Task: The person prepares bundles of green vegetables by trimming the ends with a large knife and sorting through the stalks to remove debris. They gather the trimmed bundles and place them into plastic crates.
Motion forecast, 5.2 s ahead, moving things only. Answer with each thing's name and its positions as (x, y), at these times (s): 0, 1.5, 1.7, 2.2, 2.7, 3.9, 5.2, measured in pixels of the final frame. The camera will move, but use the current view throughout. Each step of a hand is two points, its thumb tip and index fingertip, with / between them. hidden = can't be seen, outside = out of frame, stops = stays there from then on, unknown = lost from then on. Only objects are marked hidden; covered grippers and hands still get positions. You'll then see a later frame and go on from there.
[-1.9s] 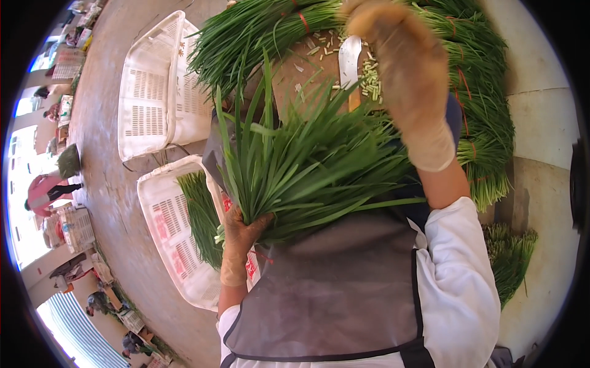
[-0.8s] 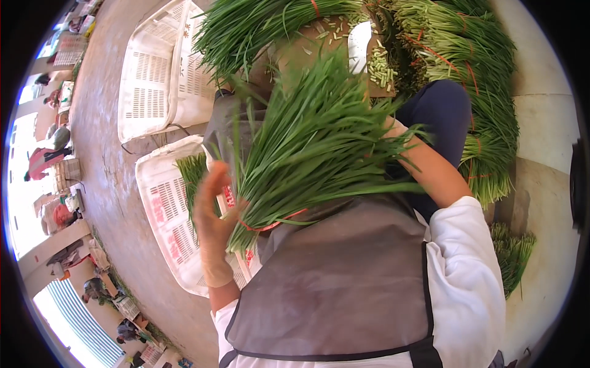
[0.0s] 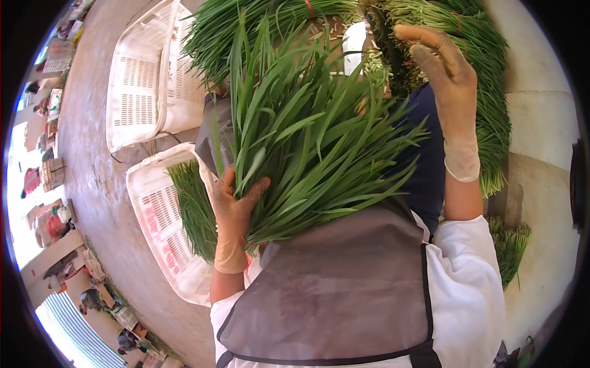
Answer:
bundle of green chives with red tie: (300, 152) (321, 164) (321, 161) (317, 165) (289, 157) (288, 156) (297, 164)
left hand: (266, 180)/(255, 167) (275, 206)/(271, 190) (273, 204)/(269, 186) (276, 196)/(267, 182) (244, 168)/(238, 154) (250, 172)/(243, 156) (263, 184)/(253, 164)
right hand: (407, 51)/(398, 36) (438, 84)/(432, 80) (438, 146)/(435, 115) (388, 139)/(399, 125) (394, 87)/(390, 76) (357, 94)/(364, 88) (296, 82)/(295, 68)

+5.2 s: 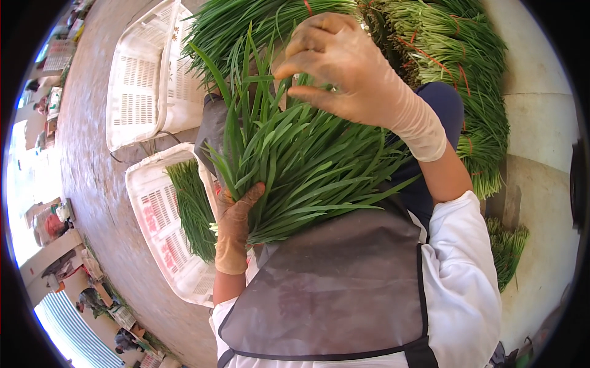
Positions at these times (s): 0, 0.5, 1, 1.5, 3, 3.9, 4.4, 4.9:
bundle of green chives with red tie: (295, 166) (286, 165) (256, 156) (233, 162) (252, 157) (218, 182) (135, 260) (191, 219)
left hand: (261, 185)/(252, 165) (251, 180)/(243, 160) (241, 157)/(235, 148) (232, 166)/(229, 154) (259, 172)/(218, 130) (263, 225)/(211, 188) (164, 258)/(146, 234) (223, 243)/(200, 239)
right hand: (295, 85)/(294, 71) (325, 64)/(325, 55) (282, 132)/(267, 92) (298, 145)/(285, 115) (282, 141)/(267, 120) (386, 67)/(378, 41) (359, 58)/(349, 44) (345, 91)/(330, 78)

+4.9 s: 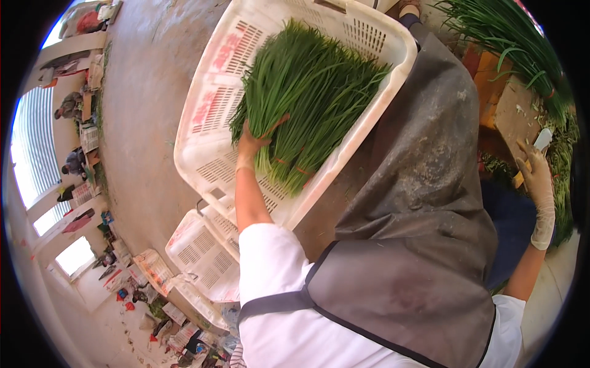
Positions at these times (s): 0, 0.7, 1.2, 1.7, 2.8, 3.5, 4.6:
bundle of green chives with red tie: (275, 92) (283, 90) (292, 90) (289, 81) (289, 81) hidden hidden
bundle of green chives with red tie: (507, 41) (507, 41) (507, 41) (507, 41) hidden (490, 103) (435, 145)
left hand: (268, 141)/(245, 117) (276, 137)/(254, 112) (286, 137)/(267, 118) (295, 96)/(274, 80) unknown
right hand: (522, 160)/(522, 140) (508, 144)/(508, 129) (526, 153)/(524, 136) (520, 159)/(519, 143) unknown

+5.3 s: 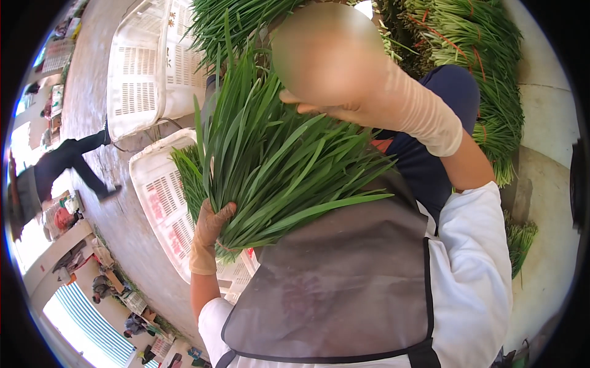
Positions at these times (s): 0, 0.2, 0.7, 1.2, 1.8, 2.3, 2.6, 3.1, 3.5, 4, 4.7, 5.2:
bundle of green chives with red tie: (267, 166) (265, 165) (258, 161) (270, 161) (270, 161) (269, 161) (276, 156) (276, 154) (289, 152) (292, 152) (318, 164) (285, 149)
left hand: (234, 205)/(236, 190) (234, 204)/(236, 189) (232, 201)/(236, 186) (237, 202)/(241, 189) (241, 190)/(242, 176) (244, 188)/(245, 176) (242, 187)/(244, 175) (245, 189)/(244, 175) (259, 203)/(255, 186) (260, 201)/(256, 184) (269, 214)/(261, 182) (257, 170)/(231, 145)
right hand: (308, 102)/(290, 90) (310, 78)/(317, 67) (299, 140)/(291, 130) (324, 89)/(321, 61) (338, 147)/(327, 114) (273, 127)/(277, 120) (332, 64)/(328, 38) (331, 79)/(331, 70) (278, 54)/(266, 40) (278, 46)/(272, 34) (345, 72)/(318, 41) (303, 105)/(299, 86)

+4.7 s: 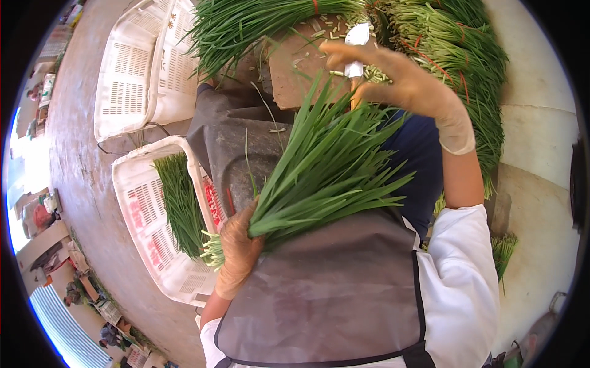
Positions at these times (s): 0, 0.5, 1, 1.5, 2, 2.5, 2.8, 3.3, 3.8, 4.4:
bundle of green chives with red tie: (309, 179) (277, 163) (245, 157) (246, 153) (228, 149) (234, 144) (231, 149) (233, 143) (233, 141) (237, 140)
left hand: (257, 226)/(251, 194) (247, 181)/(222, 154) (221, 173)/(217, 160) (229, 241)/(220, 209) (208, 227)/(239, 213) (230, 161)/(225, 143) (203, 149)/(211, 143) (207, 156)/(210, 146) (205, 153)/(210, 144) (207, 151)/(212, 144)
right hand: (353, 91)/(329, 58) (309, 119)/(306, 99) (356, 114)/(349, 109) (365, 93)/(362, 79) (252, 125)/(237, 124) (244, 130)/(237, 114) (311, 123)/(304, 113) (324, 55)/(316, 41) (290, 81)/(293, 70) (289, 87)/(288, 77)

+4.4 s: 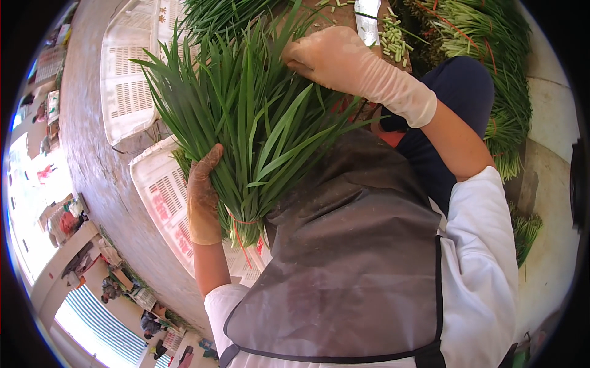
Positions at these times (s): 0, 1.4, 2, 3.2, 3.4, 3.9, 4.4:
bundle of green chives with red tie: (247, 129) (251, 131) (267, 139) (238, 135) (239, 129) (241, 131) (249, 128)
left hand: (216, 146)/(222, 136) (234, 154)/(226, 135) (250, 136)/(226, 110) (234, 165)/(232, 140) (232, 165)/(230, 140) (233, 163)/(231, 138) (231, 165)/(226, 137)
right hand: (293, 67)/(291, 57) (295, 28)/(296, 13) (263, 102)/(234, 56) (263, 2)/outside (231, 33)/(235, 32) outside/(246, 9) outside/(262, 4)

